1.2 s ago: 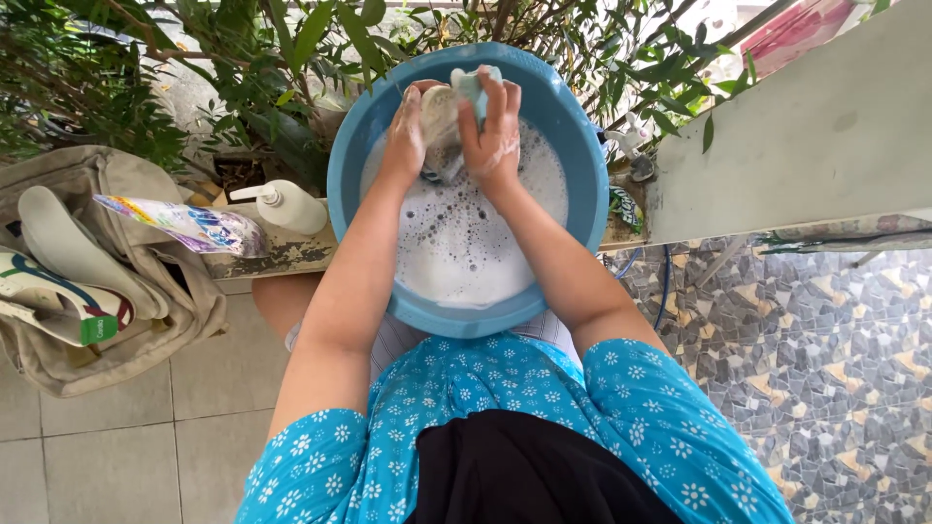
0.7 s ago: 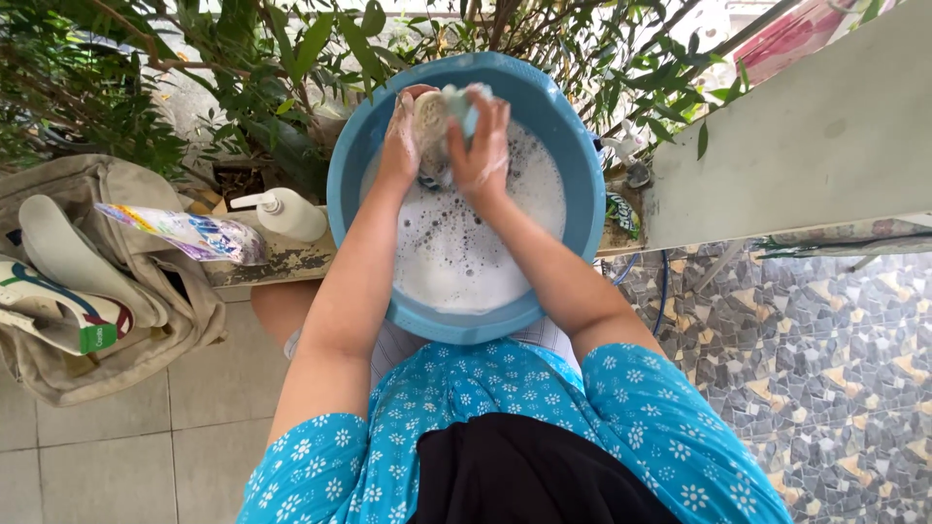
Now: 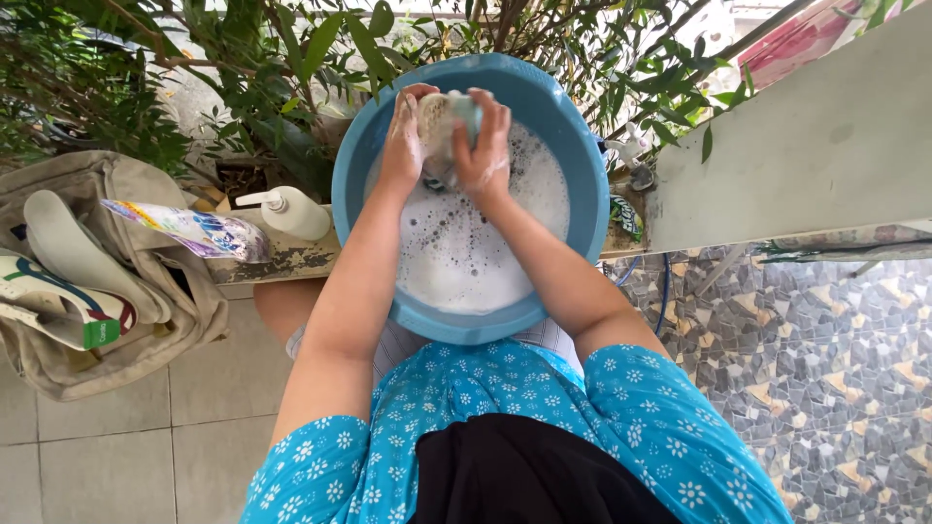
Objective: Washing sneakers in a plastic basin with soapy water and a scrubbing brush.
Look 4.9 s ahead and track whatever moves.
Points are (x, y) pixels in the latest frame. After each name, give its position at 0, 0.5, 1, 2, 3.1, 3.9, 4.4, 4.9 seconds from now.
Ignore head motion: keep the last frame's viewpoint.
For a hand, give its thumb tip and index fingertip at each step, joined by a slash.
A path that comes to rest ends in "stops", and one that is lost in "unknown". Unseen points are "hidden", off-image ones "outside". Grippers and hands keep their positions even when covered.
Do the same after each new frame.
white sneaker with dark stripes: (435, 134) (432, 132) (430, 132) (415, 130) (427, 138) (420, 140) (419, 140) (428, 147)
light blue scrubbing brush: (463, 114) (464, 135) (451, 145) (454, 136) (473, 164) (448, 136) (465, 154) (466, 147)
left hand: (403, 95)/(433, 93) (393, 94)/(419, 88) (390, 94)/(417, 90) (383, 99)/(401, 90) (387, 101)/(401, 86) (396, 100)/(403, 97) (382, 98)/(395, 90) (401, 105)/(403, 84)
right hand: (461, 125)/(476, 93) (464, 129)/(484, 107) (449, 140)/(465, 117) (451, 132)/(467, 111) (467, 153)/(493, 136) (442, 135)/(457, 113) (454, 152)/(477, 135) (465, 146)/(478, 133)

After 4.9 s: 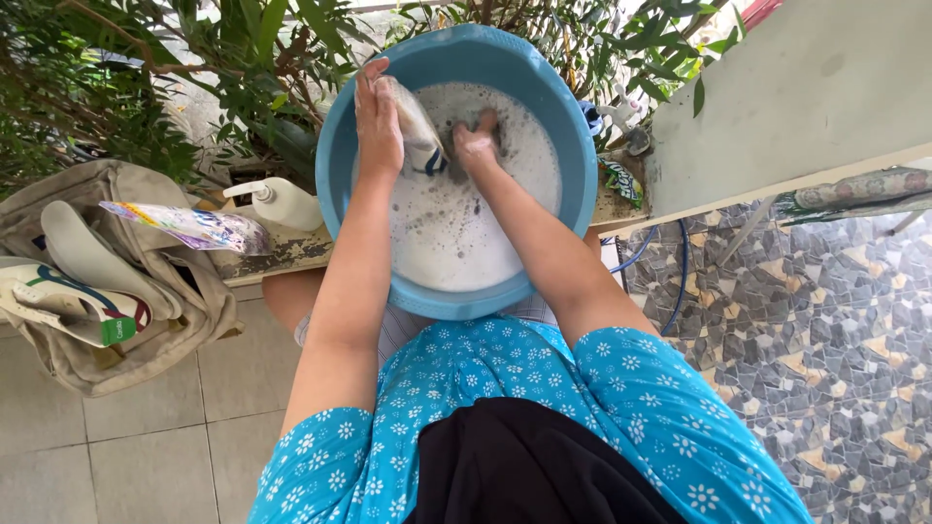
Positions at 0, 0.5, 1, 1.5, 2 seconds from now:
light blue scrubbing brush: (460, 127) (457, 116) (474, 125) (468, 117) (461, 107)
left hand: (383, 84)/(386, 63) (397, 80)/(376, 97) (393, 79)/(370, 94) (402, 94)/(385, 68) (433, 101)/(409, 101)
right hand: (462, 128)/(475, 114) (451, 113)/(470, 91) (469, 131)/(490, 107) (471, 148)/(480, 131) (454, 100)/(464, 78)

